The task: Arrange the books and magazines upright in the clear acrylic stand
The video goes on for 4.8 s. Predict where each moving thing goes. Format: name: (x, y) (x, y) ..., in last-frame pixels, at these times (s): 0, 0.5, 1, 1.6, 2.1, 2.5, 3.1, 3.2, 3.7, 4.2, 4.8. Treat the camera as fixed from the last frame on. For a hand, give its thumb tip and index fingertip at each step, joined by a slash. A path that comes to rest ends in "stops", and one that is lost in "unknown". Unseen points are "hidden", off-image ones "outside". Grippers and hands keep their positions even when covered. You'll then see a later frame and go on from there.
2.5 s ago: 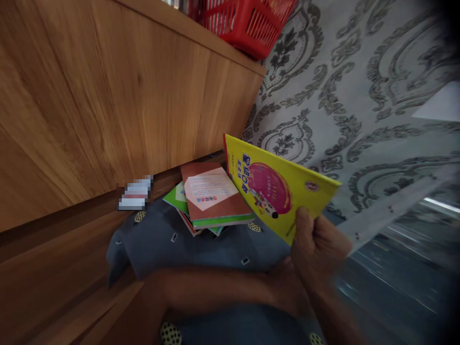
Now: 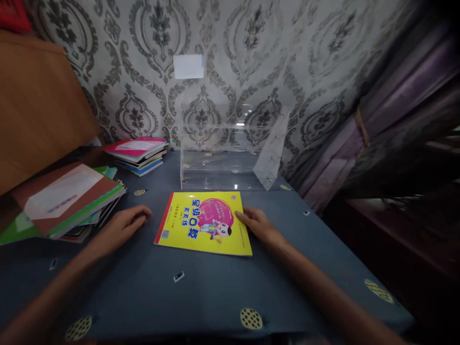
yellow workbook with pink circle on cover: (204, 222) (211, 224) (211, 224) (211, 224) (206, 225) (206, 230) (203, 243) stops
left hand: (151, 217)/(154, 218) (215, 215)/(212, 202) (201, 215)/(201, 202) (185, 231)/(182, 207) (184, 227)/(181, 209) (181, 215)/(175, 212) (191, 226)/(194, 216) stops
right hand: (231, 214)/(232, 217) (243, 212)/(242, 212) (217, 214)/(217, 200) (223, 231)/(226, 202) (240, 262)/(224, 208) (246, 249)/(229, 210) (217, 232)/(214, 215) (206, 249)/(206, 221) (189, 314)/(179, 269) stops

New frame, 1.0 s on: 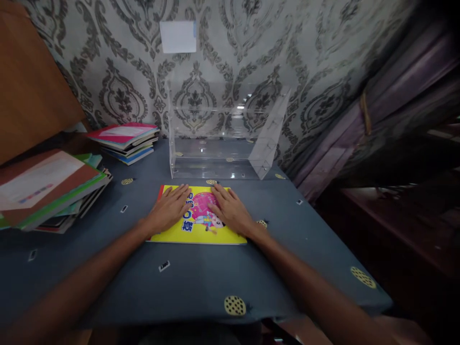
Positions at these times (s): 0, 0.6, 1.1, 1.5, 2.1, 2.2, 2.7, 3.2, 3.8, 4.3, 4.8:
yellow workbook with pink circle on cover: (199, 212) (199, 212) (194, 214) (193, 218) (191, 232) stops
left hand: (190, 203)/(191, 191) (173, 219)/(171, 196) (171, 216)/(170, 197) (168, 204)/(163, 201) (178, 214)/(183, 204) stops
right hand: (207, 202)/(208, 189) (212, 219)/(217, 190) (228, 249)/(214, 196) (234, 237)/(219, 198) (205, 220)/(204, 203) (192, 237)/(194, 210) (171, 301)/(163, 258) stops

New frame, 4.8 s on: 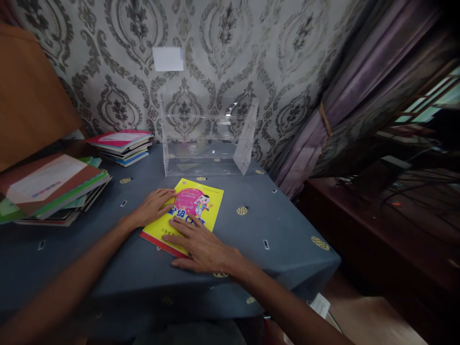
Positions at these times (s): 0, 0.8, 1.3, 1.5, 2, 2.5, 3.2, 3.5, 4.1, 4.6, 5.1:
left hand: (173, 204)/(178, 196) (170, 206)/(172, 208) (171, 205)/(171, 212) (171, 205)/(170, 212) (174, 211)/(177, 203) (167, 202)/(170, 195) (199, 213)/(206, 204) (211, 253)/(223, 240) (209, 252)/(222, 248) (210, 252)/(221, 245) (186, 217)/(194, 208)
right hand: (169, 267)/(162, 239) (190, 215)/(188, 201) (169, 197)/(170, 186) (185, 196)/(189, 184) (203, 195)/(203, 184) (192, 189)/(190, 181) (202, 188)/(196, 181) (202, 189)/(196, 181) (197, 193)/(194, 186) stops

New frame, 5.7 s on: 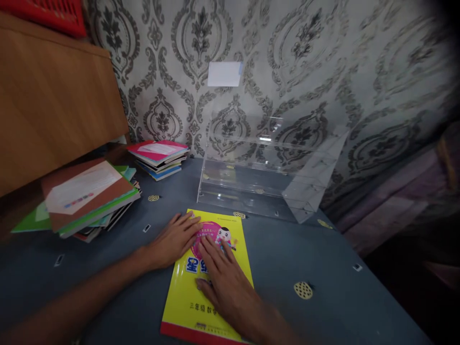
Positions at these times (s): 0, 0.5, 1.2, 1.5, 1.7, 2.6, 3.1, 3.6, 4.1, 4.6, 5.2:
left hand: (197, 237)/(205, 227) (196, 237)/(204, 228) (197, 238)/(203, 228) (197, 237)/(202, 227) (197, 237)/(202, 228) (197, 236)/(200, 223) (198, 235)/(201, 223) (196, 224)/(201, 215) (197, 223)/(199, 211) (195, 224)/(199, 213) (233, 293)/(232, 258)
right hand: (198, 276)/(194, 241) (219, 241)/(223, 221) (220, 299)/(216, 260) (187, 332)/(179, 288) (170, 338)/(163, 295) (217, 229)/(221, 215) (224, 231)/(228, 216) (222, 223)/(225, 214) (204, 226)/(200, 217) (229, 232)/(224, 221) (225, 226)/(222, 215)

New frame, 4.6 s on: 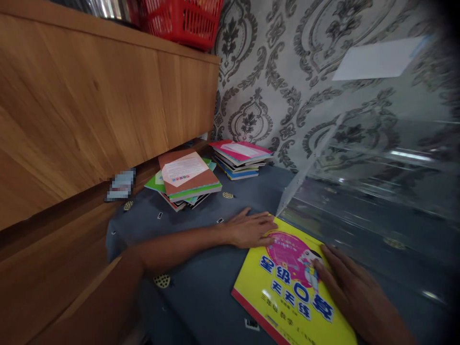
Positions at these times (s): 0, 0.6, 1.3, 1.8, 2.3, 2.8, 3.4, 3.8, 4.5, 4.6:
yellow workbook with pink circle on cover: (296, 282) (296, 282) (296, 282) (296, 282) (300, 287) (304, 288) (319, 282) (326, 276) (288, 303) (291, 305)
left hand: (275, 242)/(278, 231) outside/(329, 312) outside (302, 290)/(309, 274) (283, 245)/(273, 223) (287, 254)/(283, 238) (297, 247)/(285, 225) (290, 233)/(287, 218) (271, 252)/(265, 240) (279, 258)/(275, 249)
right hand: (318, 273)/(308, 255) (318, 264)/(311, 247) (319, 279)/(318, 260) (306, 327)/(313, 294) (308, 328)/(313, 297) (343, 330)/(368, 297) (378, 304)/(350, 284) (422, 307)/(377, 282) (357, 320)/(327, 303) (354, 317)/(327, 302)

